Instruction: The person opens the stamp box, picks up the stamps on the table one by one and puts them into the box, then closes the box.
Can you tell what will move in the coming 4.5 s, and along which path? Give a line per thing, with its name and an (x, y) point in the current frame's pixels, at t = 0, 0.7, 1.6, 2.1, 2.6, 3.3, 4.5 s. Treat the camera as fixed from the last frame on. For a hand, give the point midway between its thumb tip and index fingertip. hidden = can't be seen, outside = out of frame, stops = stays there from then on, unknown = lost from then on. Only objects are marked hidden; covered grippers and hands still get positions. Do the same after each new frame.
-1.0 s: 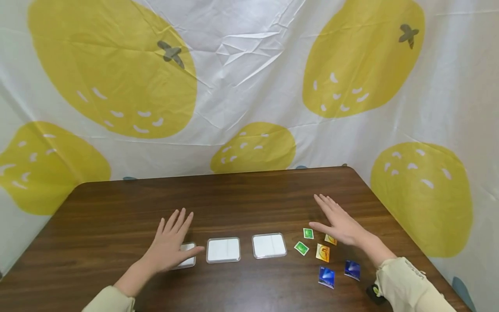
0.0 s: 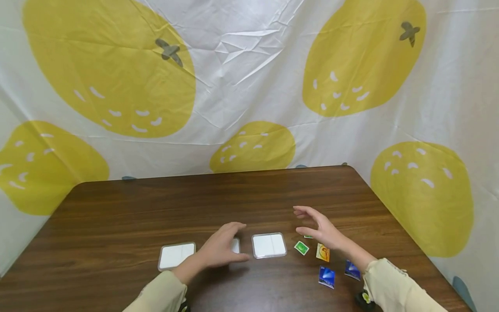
clear plastic box lid: (269, 245) (269, 245) (269, 246) (269, 246) (269, 245) (274, 230) (276, 215)
left hand: (251, 236) (257, 243) stops
right hand: (295, 215) (281, 232) (278, 240) (278, 243) (278, 241) (283, 228) (285, 212)

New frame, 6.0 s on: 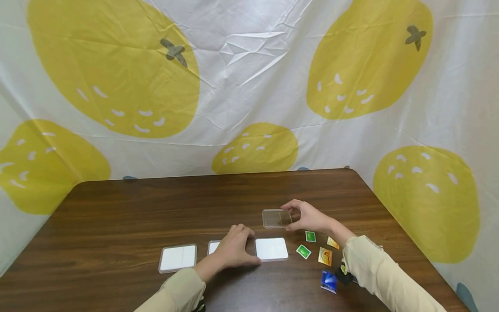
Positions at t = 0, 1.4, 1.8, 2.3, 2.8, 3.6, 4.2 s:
clear plastic box lid: (214, 247) (214, 247) (214, 247) (223, 252) stops
left hand: (259, 243) (217, 249) stops
right hand: (285, 215) (253, 232) (243, 241) (239, 247) stops

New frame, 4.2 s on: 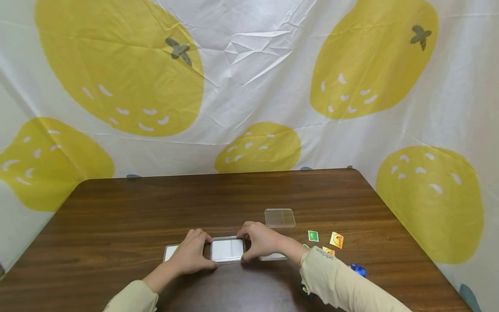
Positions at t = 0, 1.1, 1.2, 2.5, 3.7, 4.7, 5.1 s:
clear plastic box lid: (228, 248) (230, 221) stops
clear plastic box lid: (170, 252) (170, 252) (170, 252) (170, 252) (170, 252) (182, 257) (181, 256)
left hand: (220, 249) (221, 249) (222, 249) (221, 246) (177, 251) stops
right hand: (244, 244) (245, 217) (244, 217) (242, 213) (209, 234) (200, 250) (200, 250)

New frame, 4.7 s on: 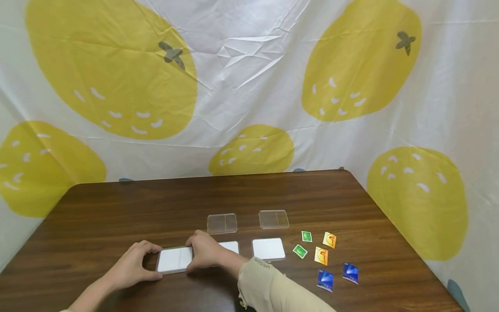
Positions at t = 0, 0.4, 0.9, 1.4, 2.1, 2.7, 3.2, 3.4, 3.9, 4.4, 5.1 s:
clear plastic box lid: (175, 259) (175, 258) (176, 258) (178, 253) (179, 232) stops
left hand: (171, 256) (171, 257) (172, 256) (172, 256) (173, 255) (173, 256) (173, 256) (173, 255) (176, 246) (218, 246) (249, 243)
right hand: (194, 252) (194, 253) (194, 253) (196, 247) (198, 228) (196, 224) (197, 220) (198, 219) (230, 215) (272, 226) (300, 241)

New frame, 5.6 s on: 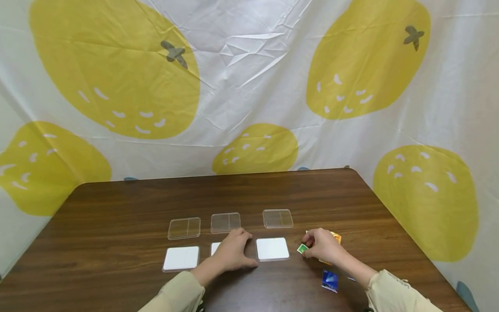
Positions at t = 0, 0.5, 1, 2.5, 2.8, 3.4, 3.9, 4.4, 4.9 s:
green stamp: (302, 249) (303, 249) (304, 249) (282, 246) stops
right hand: (303, 245) (303, 245) (305, 242) (287, 236) (286, 237) (285, 236) (285, 234) (301, 225) (313, 226)

